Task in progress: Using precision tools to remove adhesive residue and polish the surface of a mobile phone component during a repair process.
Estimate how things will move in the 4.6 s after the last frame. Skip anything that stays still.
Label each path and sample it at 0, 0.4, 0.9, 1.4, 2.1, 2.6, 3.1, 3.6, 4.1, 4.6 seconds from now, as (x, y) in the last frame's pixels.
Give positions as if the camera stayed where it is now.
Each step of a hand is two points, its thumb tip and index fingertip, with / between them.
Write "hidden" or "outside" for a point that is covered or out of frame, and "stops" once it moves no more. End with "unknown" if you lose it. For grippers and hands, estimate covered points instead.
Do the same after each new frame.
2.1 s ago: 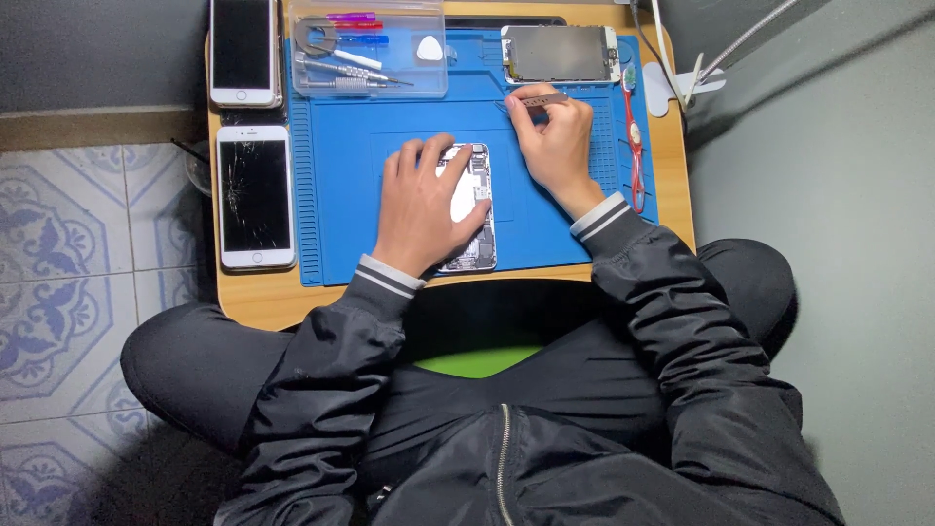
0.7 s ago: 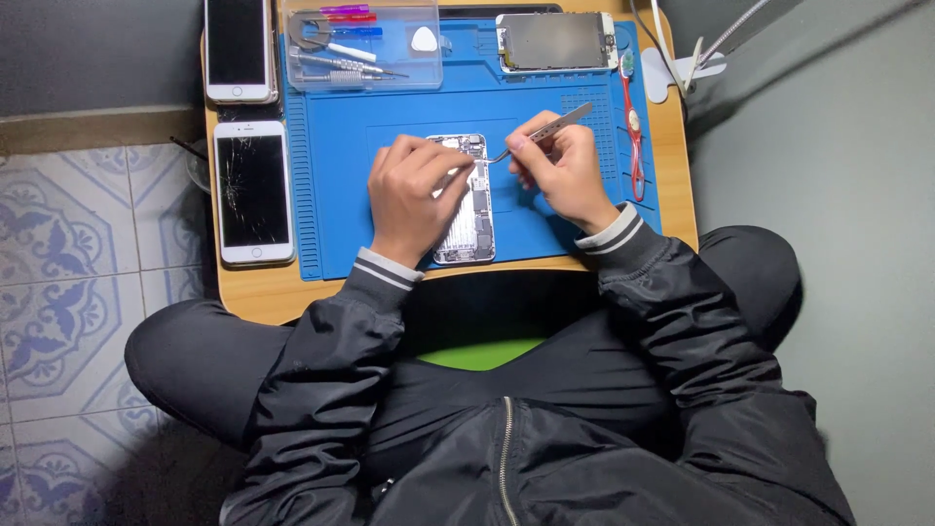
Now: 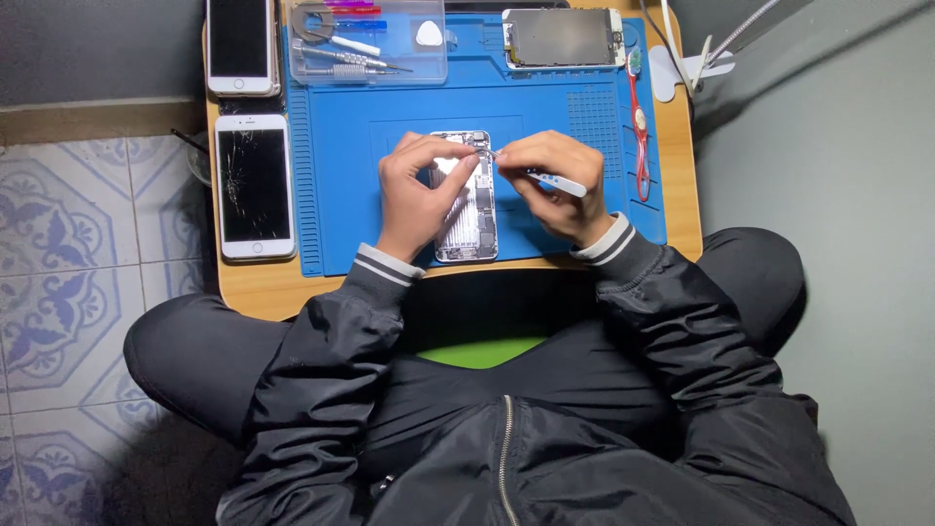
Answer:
metal tweezers: (544, 177) (543, 177) (550, 126) (535, 132) stops
right hand: (504, 162)/(496, 163) (504, 165)/(497, 166) (516, 121)/(513, 125) (505, 128)/(502, 129) stops

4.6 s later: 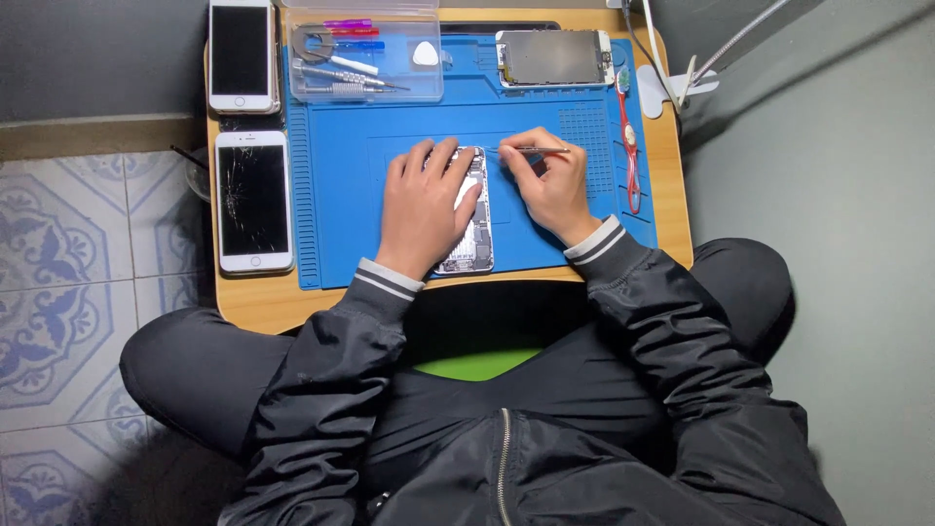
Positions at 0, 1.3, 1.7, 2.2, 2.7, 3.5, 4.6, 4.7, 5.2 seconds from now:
metal tweezers: (530, 150) (525, 158) (526, 158) (524, 160) (522, 163) (616, 138) (593, 137) stops
blue-handled screwdriver: (351, 45) (351, 45) (351, 45) (351, 45) (351, 45) (351, 45) (351, 45) (351, 45) (387, 41)
right hand: (503, 143)/(499, 146) (500, 149)/(494, 151) (499, 150)/(493, 152) (500, 151)/(494, 152) (499, 152)/(492, 155) (609, 125)/(600, 107) (436, 82)/(431, 74) (402, 69)/(392, 57) (405, 50)/(403, 39)

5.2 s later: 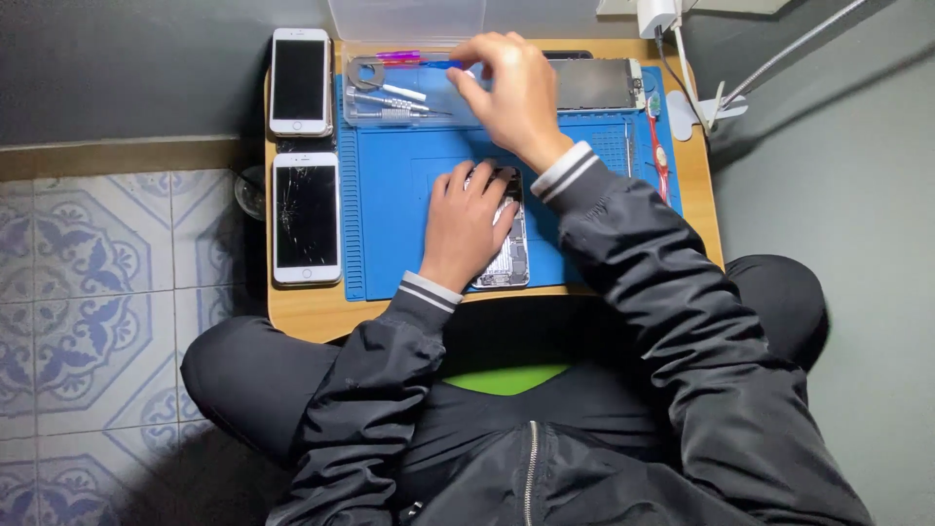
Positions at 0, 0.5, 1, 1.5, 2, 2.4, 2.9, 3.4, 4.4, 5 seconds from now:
blue-handled screwdriver: (441, 64) (556, 155) (540, 149) (540, 148) (535, 147) stops
right hand: (456, 73)/(455, 63) (551, 154)/(554, 142) (535, 154)/(555, 124) (534, 156)/(553, 124) (524, 151)/(534, 139) (528, 152)/(533, 143) (520, 150)/(534, 154) (521, 151)/(523, 141) (524, 149)/(537, 151) (522, 149)/(527, 133)

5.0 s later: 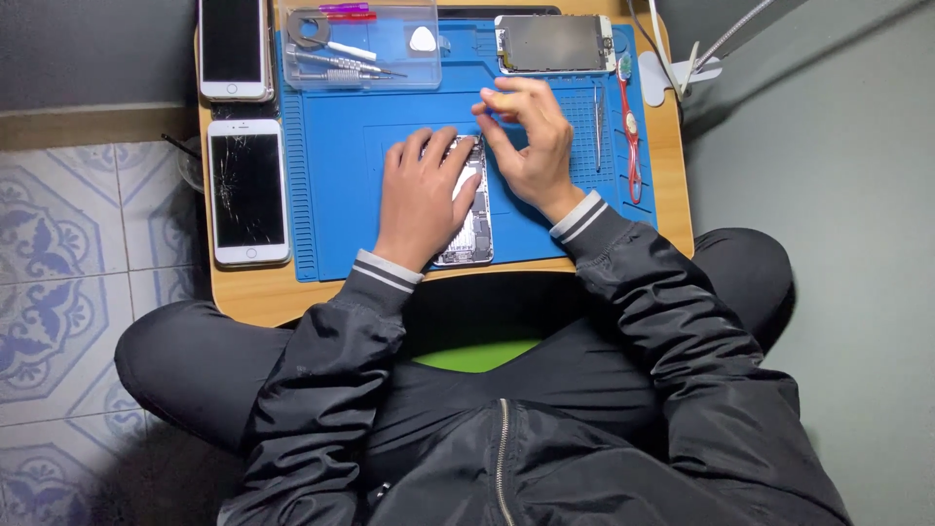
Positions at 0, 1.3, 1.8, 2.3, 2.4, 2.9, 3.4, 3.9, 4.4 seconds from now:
blue-handled screwdriver: (489, 110) (487, 118) (500, 113) (536, 71) (526, 58) (348, 52) (362, 45) stops
left hand: (475, 174)/(467, 138) (477, 174)/(466, 138) (475, 175)/(468, 141) (474, 174)/(466, 139) (472, 173)/(467, 134) (465, 180)/(457, 154) (471, 174)/(463, 145) (427, 213)/(429, 224) (425, 213)/(423, 215)
right hand: (480, 116)/(483, 98) (477, 125)/(482, 108) (488, 112)/(505, 86) (518, 76)/(531, 67) (509, 64)/(517, 52) (371, 41)/(365, 36) (396, 37)/(386, 38) (590, 124)/(596, 120) (591, 127)/(577, 120)

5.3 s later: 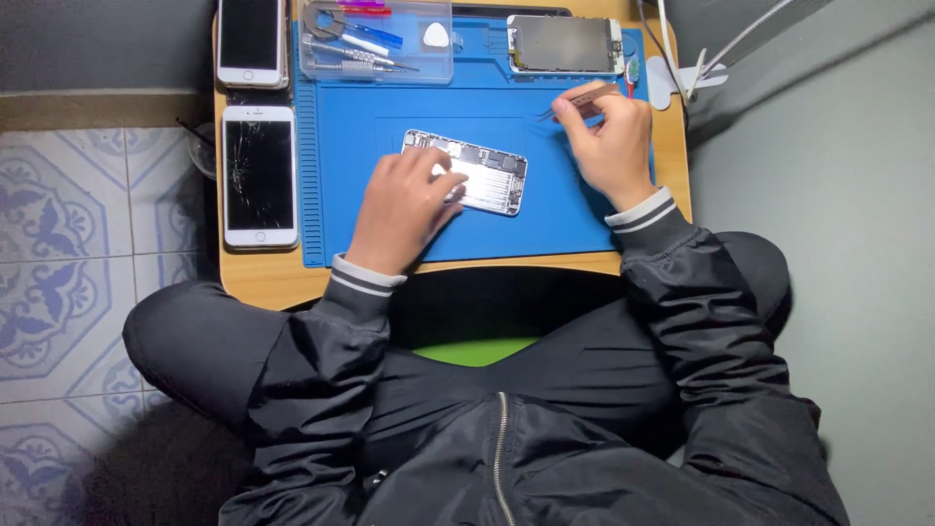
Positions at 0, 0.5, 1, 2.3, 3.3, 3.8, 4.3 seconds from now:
metal tweezers: (580, 99) (518, 78) (517, 78) (518, 144) (524, 192) stops
opened phone chassis: (465, 172) (460, 175) (460, 177) (486, 177) stops
left hand: (454, 202)/(458, 181) (432, 201)/(413, 136) (434, 205)/(414, 137) (456, 173)/(454, 173) stops
right hand: (559, 102)/(562, 108) (496, 75)/(495, 78) (493, 77)/(493, 78) (493, 142)/(487, 155) (493, 178)/(485, 182) stops

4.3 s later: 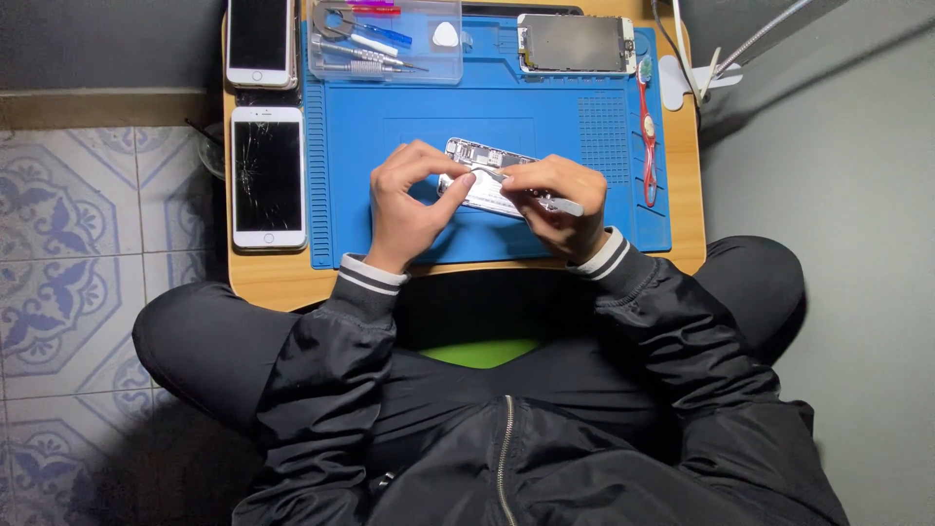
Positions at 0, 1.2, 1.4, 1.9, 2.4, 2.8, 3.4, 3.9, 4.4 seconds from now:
metal tweezers: (536, 193) (534, 172) (521, 140) (496, 144) (493, 147) (493, 146) (495, 147) (509, 143) (539, 203)
left hand: (469, 173)/(468, 172) (467, 173)/(463, 159) (459, 192)/(437, 155) (460, 190)/(440, 158) (461, 190)/(440, 157) (460, 189)/(439, 157) (460, 189)/(439, 157) (458, 187)/(439, 157) (441, 170)/(432, 153)
right hand: (507, 183)/(500, 187) (504, 163)/(505, 166) (496, 134)/(493, 143) (473, 140)/(471, 146) (471, 142)/(470, 147) (471, 143)/(469, 146) (472, 143)/(469, 147) (482, 136)/(481, 136) (529, 195)/(519, 186)

